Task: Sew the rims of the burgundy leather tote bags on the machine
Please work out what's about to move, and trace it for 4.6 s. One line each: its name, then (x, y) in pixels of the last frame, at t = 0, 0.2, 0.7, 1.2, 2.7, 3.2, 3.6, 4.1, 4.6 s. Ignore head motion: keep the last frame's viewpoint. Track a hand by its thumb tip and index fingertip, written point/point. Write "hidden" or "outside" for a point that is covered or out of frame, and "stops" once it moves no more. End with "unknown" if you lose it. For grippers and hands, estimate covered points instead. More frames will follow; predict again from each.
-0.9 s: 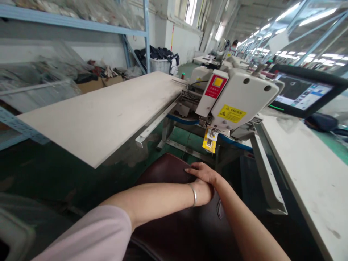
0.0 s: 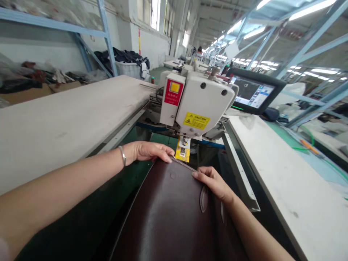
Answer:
burgundy leather tote bag: (171, 216) (173, 206) (179, 193) (185, 184) (186, 180) (186, 182) (187, 182) (189, 183) (184, 186)
left hand: (170, 163)/(170, 162) (168, 165)/(170, 168) (166, 155)/(167, 154) (174, 142)/(178, 141) (177, 150)/(185, 140) (178, 148)/(183, 140) (178, 148)/(184, 139) (179, 150)/(182, 140) (180, 149)/(181, 140)
right hand: (192, 173)/(203, 182) (193, 170)/(203, 177) (195, 158)/(206, 168) (197, 145)/(206, 152) (199, 145)/(204, 151) (199, 145)/(204, 150) (199, 144)/(203, 149) (201, 145)/(206, 151) (199, 143)/(200, 149)

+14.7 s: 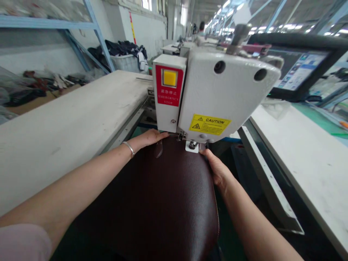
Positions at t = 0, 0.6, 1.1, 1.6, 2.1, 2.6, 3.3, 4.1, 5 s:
burgundy leather tote bag: (158, 199) (158, 207) outside outside outside outside (175, 253) outside outside
right hand: (199, 150)/(194, 150) (197, 174)/(193, 170) (224, 247)/(218, 226) (228, 223)/(228, 210) (242, 226)/(230, 214) (227, 203)/(233, 214) (243, 198)/(244, 223) (182, 186)/(176, 184) (205, 193)/(219, 199)

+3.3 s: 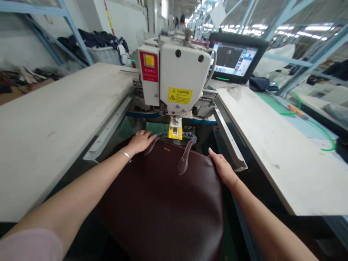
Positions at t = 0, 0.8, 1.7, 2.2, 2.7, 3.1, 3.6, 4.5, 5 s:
burgundy leather tote bag: (166, 197) (179, 208) (189, 190) (184, 172) (187, 158) (186, 154) stops
left hand: (156, 136)/(151, 134) (182, 162)/(182, 162) (158, 159)/(164, 159) (164, 135)/(162, 136) (168, 124)/(173, 118) (168, 123)/(175, 119) (167, 124)/(173, 121) stops
right hand: (210, 150)/(212, 167) (167, 147)/(164, 151) (183, 148)/(194, 154) (195, 139)/(207, 147) (197, 125)/(201, 134) (197, 124)/(204, 132) (197, 123)/(206, 131) (197, 126)/(198, 133) (197, 126)/(201, 135)

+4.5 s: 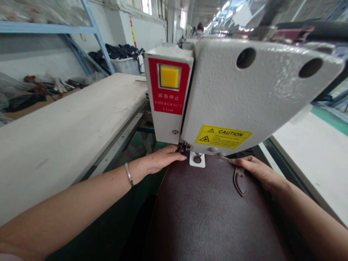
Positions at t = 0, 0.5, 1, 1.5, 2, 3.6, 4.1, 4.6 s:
burgundy leather tote bag: (215, 212) (217, 214) (209, 217) (213, 219) (212, 219) outside hidden outside
left hand: (186, 159)/(194, 155) (187, 159)/(194, 152) (190, 168)/(190, 148) (191, 168)/(191, 147) (193, 163)/(193, 148) unknown
right hand: (230, 161)/(230, 170) (230, 161)/(234, 175) (229, 162)/(239, 175) (218, 160)/(223, 170) (219, 156)/(224, 163) (250, 190)/(258, 217) unknown

